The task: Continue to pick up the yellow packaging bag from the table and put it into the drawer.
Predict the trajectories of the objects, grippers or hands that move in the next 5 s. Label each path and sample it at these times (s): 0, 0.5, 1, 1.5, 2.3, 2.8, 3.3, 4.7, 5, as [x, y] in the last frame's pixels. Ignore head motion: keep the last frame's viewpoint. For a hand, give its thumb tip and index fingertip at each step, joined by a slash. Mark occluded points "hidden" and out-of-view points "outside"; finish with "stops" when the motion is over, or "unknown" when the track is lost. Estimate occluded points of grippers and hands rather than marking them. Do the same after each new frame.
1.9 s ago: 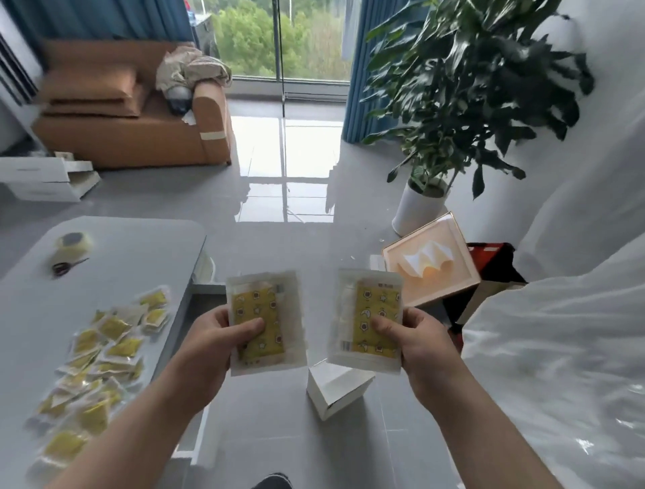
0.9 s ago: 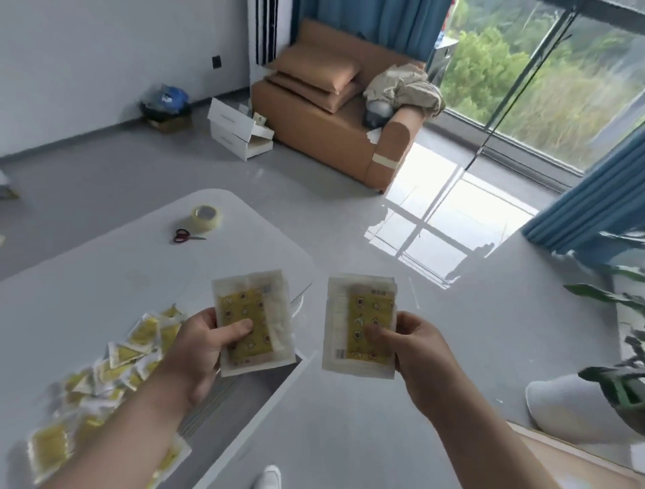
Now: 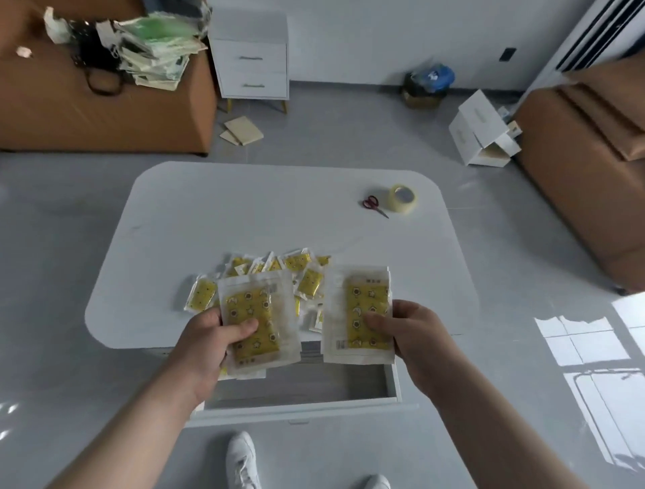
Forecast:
yellow packaging bag: [258, 322] [267, 308] [272, 311] [264, 325] [280, 388] [274, 372] [278, 368] stops
yellow packaging bag: [360, 315] [311, 311] [304, 298] [300, 306] [312, 364] [308, 360] stops
left hand: [256, 325]/[258, 312] [265, 315]/[265, 303] [266, 301]/[267, 290] [259, 313]/[261, 303] [279, 381]/[278, 358] [275, 364]/[273, 358] [281, 358]/[276, 351] [280, 378]/[281, 359] [277, 375]/[279, 358]
right hand: [363, 318]/[363, 312] [313, 313]/[312, 310] [303, 298]/[303, 297] [300, 306]/[301, 303] [313, 369]/[310, 360] [307, 362]/[309, 358] [306, 359]/[309, 356] [305, 376]/[305, 353] [307, 363]/[310, 351]

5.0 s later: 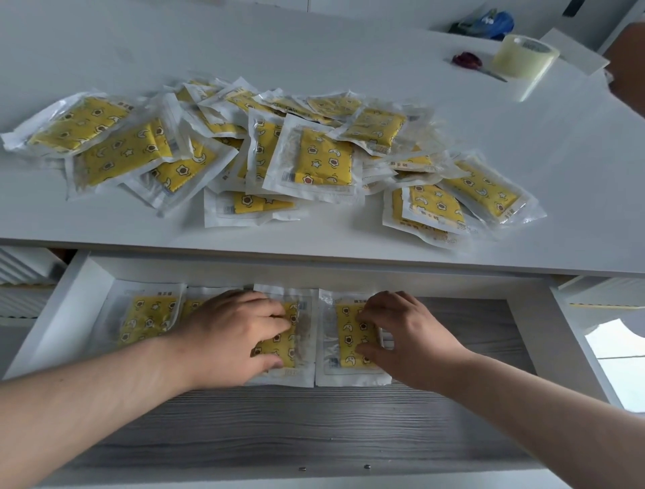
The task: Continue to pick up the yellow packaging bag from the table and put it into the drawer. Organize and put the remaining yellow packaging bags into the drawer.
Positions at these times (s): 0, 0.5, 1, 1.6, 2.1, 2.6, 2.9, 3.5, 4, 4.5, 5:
yellow packaging bag: [283, 338] [279, 323] stops
yellow packaging bag: [352, 338] [360, 312] stops
yellow packaging bag: [321, 161] [321, 161] [321, 161] [316, 154] [284, 117] [377, 130] [382, 130] [382, 139] [392, 124] [384, 97] [382, 144]
yellow packaging bag: [485, 189] [485, 189] [485, 189] [485, 189] [485, 189] [485, 189] [485, 189] [497, 187] [513, 185] [598, 139] outside
left hand: [275, 378]/[282, 336] [306, 347]/[308, 321] [321, 121]/[277, 142] [338, 149]/[281, 121] [290, 122]/[284, 107] [393, 124]/[354, 108] [407, 128]/[361, 106] [410, 143]/[352, 97] [410, 128]/[366, 87] [404, 90]/[392, 90] [420, 131]/[404, 133]
right hand: [357, 348]/[358, 325] [379, 325]/[367, 313] [451, 113]/[438, 112] [427, 95]/[415, 98] [457, 109]/[448, 100] [476, 115]/[468, 109] [469, 121]/[458, 117] [480, 171]/[493, 172] [475, 183]/[509, 181] [566, 139]/[558, 142] [635, 163]/[596, 169]

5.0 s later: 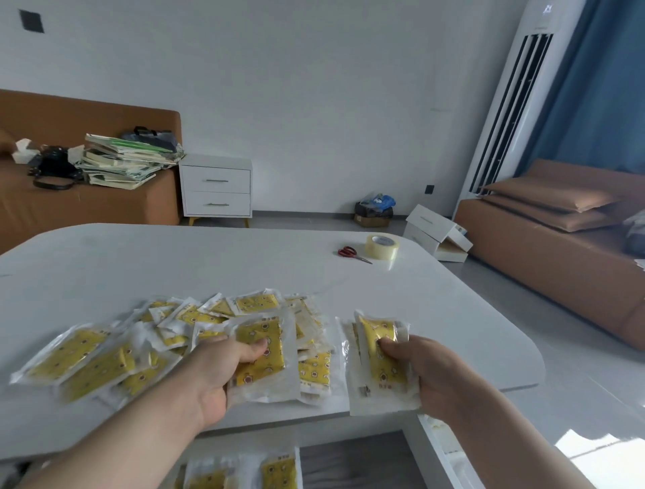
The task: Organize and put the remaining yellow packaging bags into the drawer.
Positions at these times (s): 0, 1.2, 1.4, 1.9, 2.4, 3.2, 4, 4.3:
yellow packaging bag: [261, 354] [304, 480] [306, 478] [315, 478] [323, 487] stops
yellow packaging bag: [382, 360] [380, 486] [371, 484] [369, 482] [367, 483] [371, 482] [368, 476] [369, 476]
left hand: [273, 351]/[273, 346] [314, 480]/[304, 470] [318, 473]/[301, 464] [328, 470]/[310, 465] [300, 481]/[301, 465] outside/[334, 440] outside/[324, 475] outside
right hand: [379, 349]/[370, 351] [375, 478]/[377, 477] [364, 477]/[368, 473] [359, 472]/[370, 470] [373, 472]/[380, 466] outside/[354, 452] outside/[361, 437] [376, 481]/[362, 455]

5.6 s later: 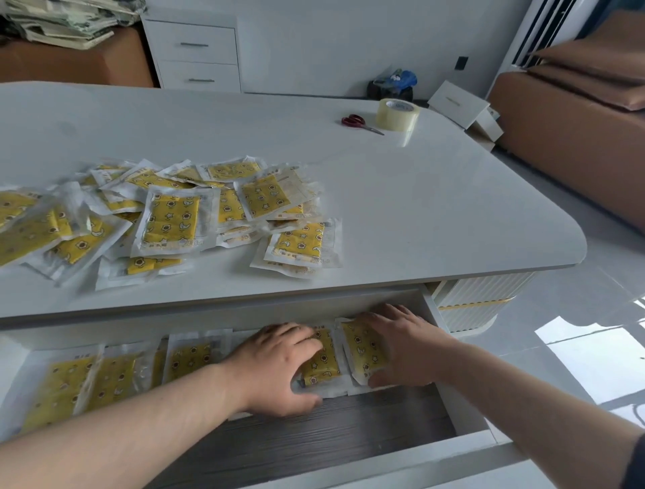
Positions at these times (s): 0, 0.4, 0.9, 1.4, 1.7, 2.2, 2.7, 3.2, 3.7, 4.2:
yellow packaging bag: [321, 359] [313, 348] stops
yellow packaging bag: [12, 206] [12, 206] [12, 206] [12, 206] [12, 206] [40, 215] [8, 230] outside outside [3, 229]
yellow packaging bag: [265, 195] [265, 195] [265, 195] [265, 195] [265, 195] [265, 195] [265, 195] [269, 193] [237, 182] [192, 209]
left hand: [327, 393]/[328, 328] [310, 368]/[319, 317] [159, 219]/[177, 218] [171, 195]/[131, 203] [191, 220]/[147, 207] [17, 213]/outside [3, 229]/outside outside outside outside
right hand: [365, 382]/[353, 312] [361, 323]/[359, 326] [295, 209]/[284, 218] [240, 187]/[235, 195] [262, 181]/[255, 189] [270, 185]/[276, 180] [248, 195]/[284, 187] [264, 190]/[276, 178] [226, 190]/[232, 173] [180, 209]/[190, 200]

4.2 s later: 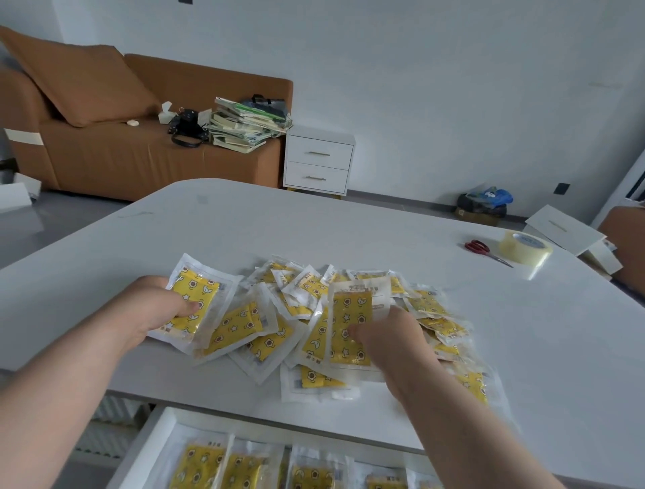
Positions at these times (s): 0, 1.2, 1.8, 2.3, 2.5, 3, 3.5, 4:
yellow packaging bag: [193, 302] [197, 304] [201, 258] [203, 478] outside outside outside outside
yellow packaging bag: [355, 327] [339, 323] [388, 320] [364, 475] outside outside outside outside
left hand: [199, 311]/[197, 306] [202, 312]/[200, 305] [205, 264]/[210, 255] outside/[204, 476] outside outside outside outside
right hand: [352, 329]/[357, 319] [344, 318]/[342, 309] [396, 323]/[393, 308] [376, 468]/[361, 453] outside/[341, 482] outside outside outside

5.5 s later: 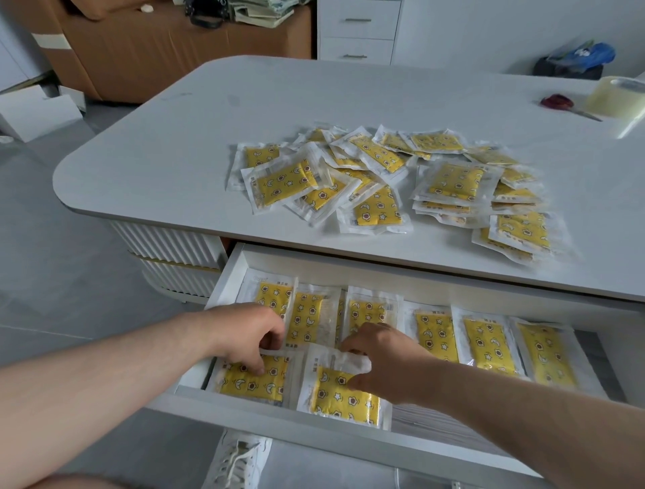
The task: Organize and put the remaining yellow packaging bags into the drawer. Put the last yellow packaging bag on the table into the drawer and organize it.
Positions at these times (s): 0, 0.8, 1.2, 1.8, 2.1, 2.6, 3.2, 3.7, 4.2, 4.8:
yellow packaging bag: [284, 181] [284, 181] [284, 181] [284, 181] [284, 181] [284, 181] [284, 181] [285, 178] [294, 154] [369, 123]
left hand: [269, 374]/[281, 350] [269, 363]/[278, 348] [272, 368]/[282, 348] [262, 375]/[267, 348] [257, 384]/[262, 347] [295, 265]/[304, 242] [289, 178]/[283, 158] [293, 190]/[278, 165] [297, 159]/[277, 152] [376, 124]/[360, 114]
right hand: [339, 380]/[334, 340] [390, 373]/[387, 375] [343, 367]/[338, 333] [334, 388]/[321, 349] [333, 393]/[319, 351] [388, 298]/[375, 289] [434, 208]/[431, 203] [425, 200]/[420, 198] [471, 168]/[466, 171] [450, 175]/[488, 171]

